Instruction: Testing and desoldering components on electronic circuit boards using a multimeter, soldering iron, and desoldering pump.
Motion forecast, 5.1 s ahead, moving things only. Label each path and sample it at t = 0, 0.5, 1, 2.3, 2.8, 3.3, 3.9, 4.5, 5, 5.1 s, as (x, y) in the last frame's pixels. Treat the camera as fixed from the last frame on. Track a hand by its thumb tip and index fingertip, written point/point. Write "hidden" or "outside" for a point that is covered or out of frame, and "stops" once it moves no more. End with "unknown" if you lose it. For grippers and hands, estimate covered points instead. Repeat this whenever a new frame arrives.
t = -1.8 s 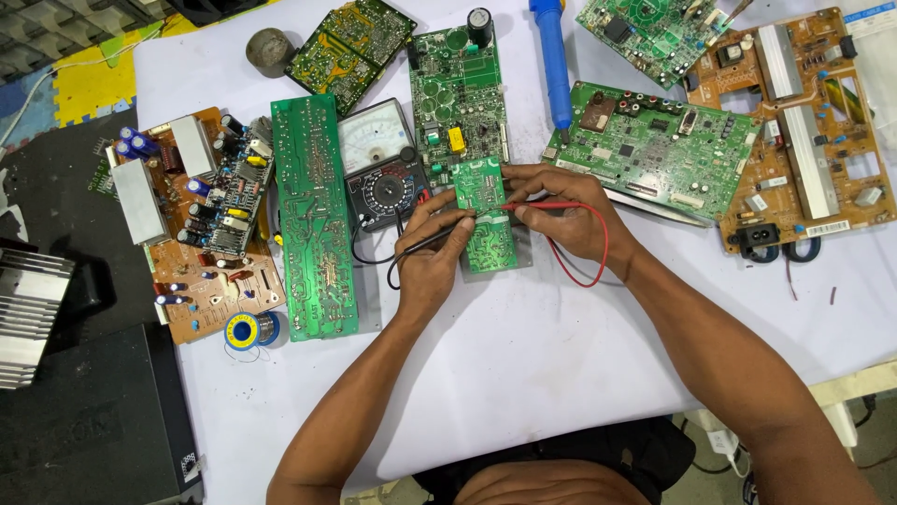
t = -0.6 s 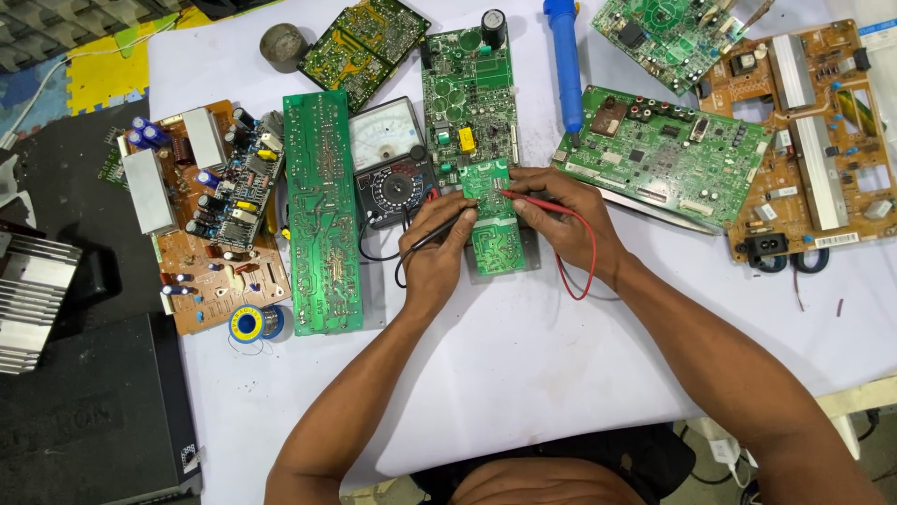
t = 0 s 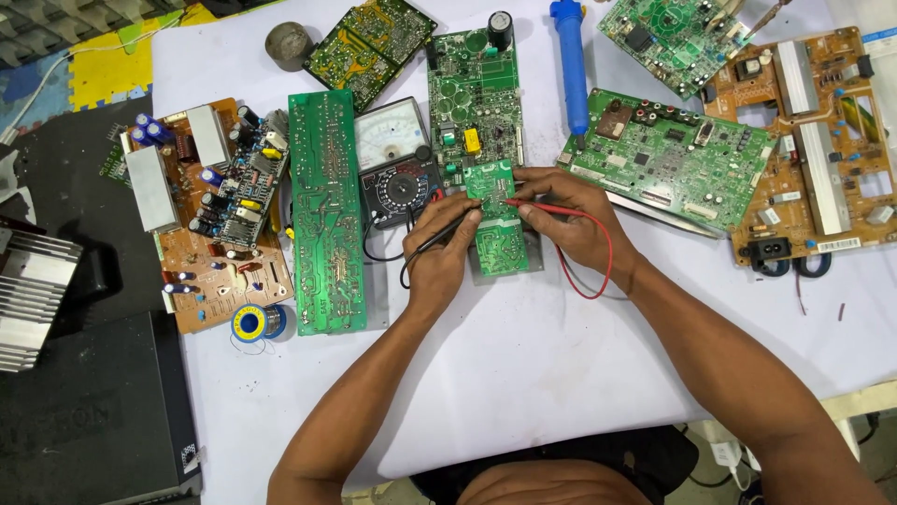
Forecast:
black multimeter probe: (444, 231) (448, 228) (447, 234) (456, 231) (453, 232) (453, 230) (452, 230) (454, 229) (459, 223) (464, 221)
left hand: (478, 214)/(478, 203) (481, 210)/(481, 198) (480, 213)/(478, 203) (489, 213)/(486, 200) (486, 210)/(484, 200) (487, 212)/(484, 201) (485, 211)/(484, 201) (487, 210)/(485, 200) (491, 206)/(486, 193) (495, 203)/(489, 190)

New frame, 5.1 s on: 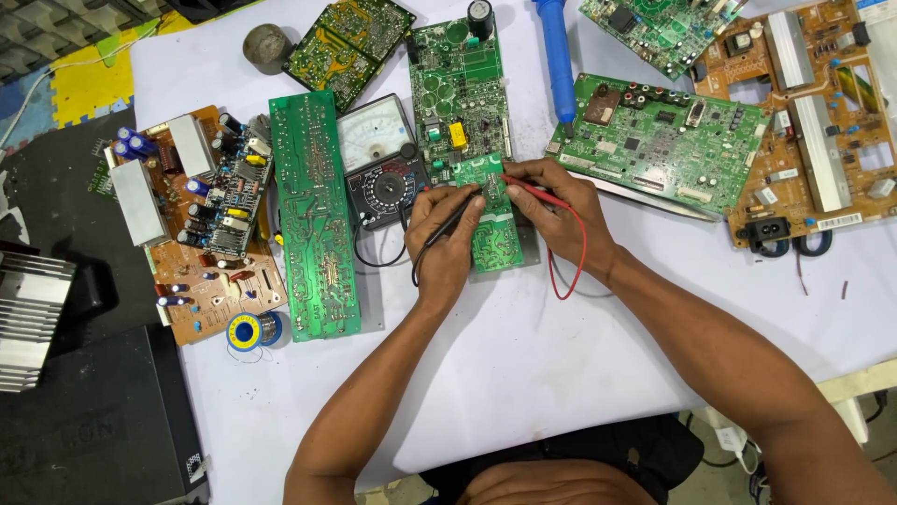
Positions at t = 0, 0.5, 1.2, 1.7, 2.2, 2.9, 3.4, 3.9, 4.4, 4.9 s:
black multimeter probe: (450, 220) (445, 231) (437, 234) (437, 233) (436, 229) (435, 231) (430, 232) stops
red multimeter probe: (537, 192) (542, 199) (544, 206) (543, 200) (536, 207) stops
left hand: (480, 201)/(474, 188) (476, 209)/(474, 198) (475, 212)/(474, 205) (475, 215)/(474, 206) (470, 208)/(468, 199) (466, 208)/(468, 203) (461, 210)/(465, 209) stops
right hand: (509, 189)/(507, 176) (514, 197)/(510, 188) (513, 206)/(509, 196) (512, 204)/(507, 193) (508, 209)/(503, 196) (506, 207)/(501, 193) (502, 205)/(498, 191) (502, 211)/(495, 198) stops

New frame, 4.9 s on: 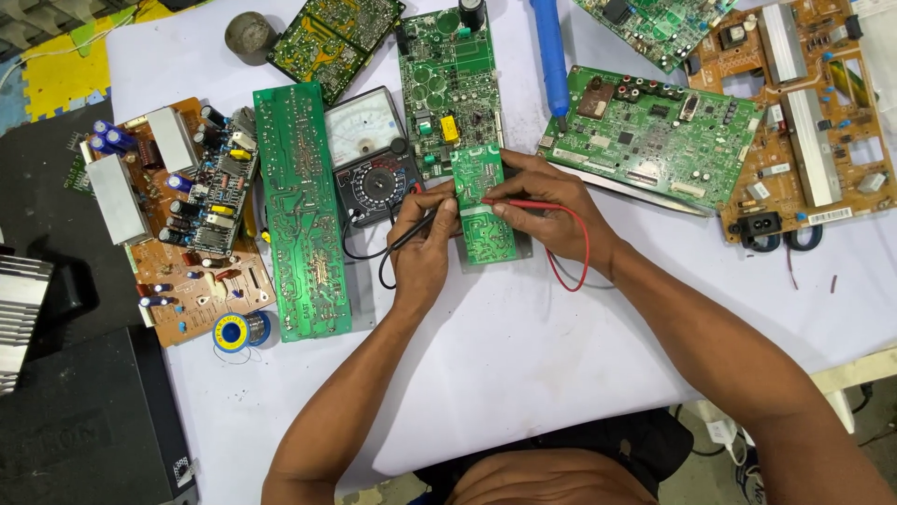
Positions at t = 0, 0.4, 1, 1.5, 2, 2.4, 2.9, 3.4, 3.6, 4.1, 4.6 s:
black multimeter probe: (416, 227) (416, 229) (409, 218) (426, 220) (427, 213) (430, 211) (425, 212) (426, 217) (423, 211) stops
left hand: (449, 203)/(451, 203) (452, 204)/(455, 206) (446, 201)/(451, 199) (465, 198)/(461, 190) (463, 193)/(459, 185) stops
right hand: (496, 209)/(491, 194) (496, 203)/(492, 190) (496, 202)/(493, 187) (503, 197)/(500, 186) (496, 189)/(495, 177) stops

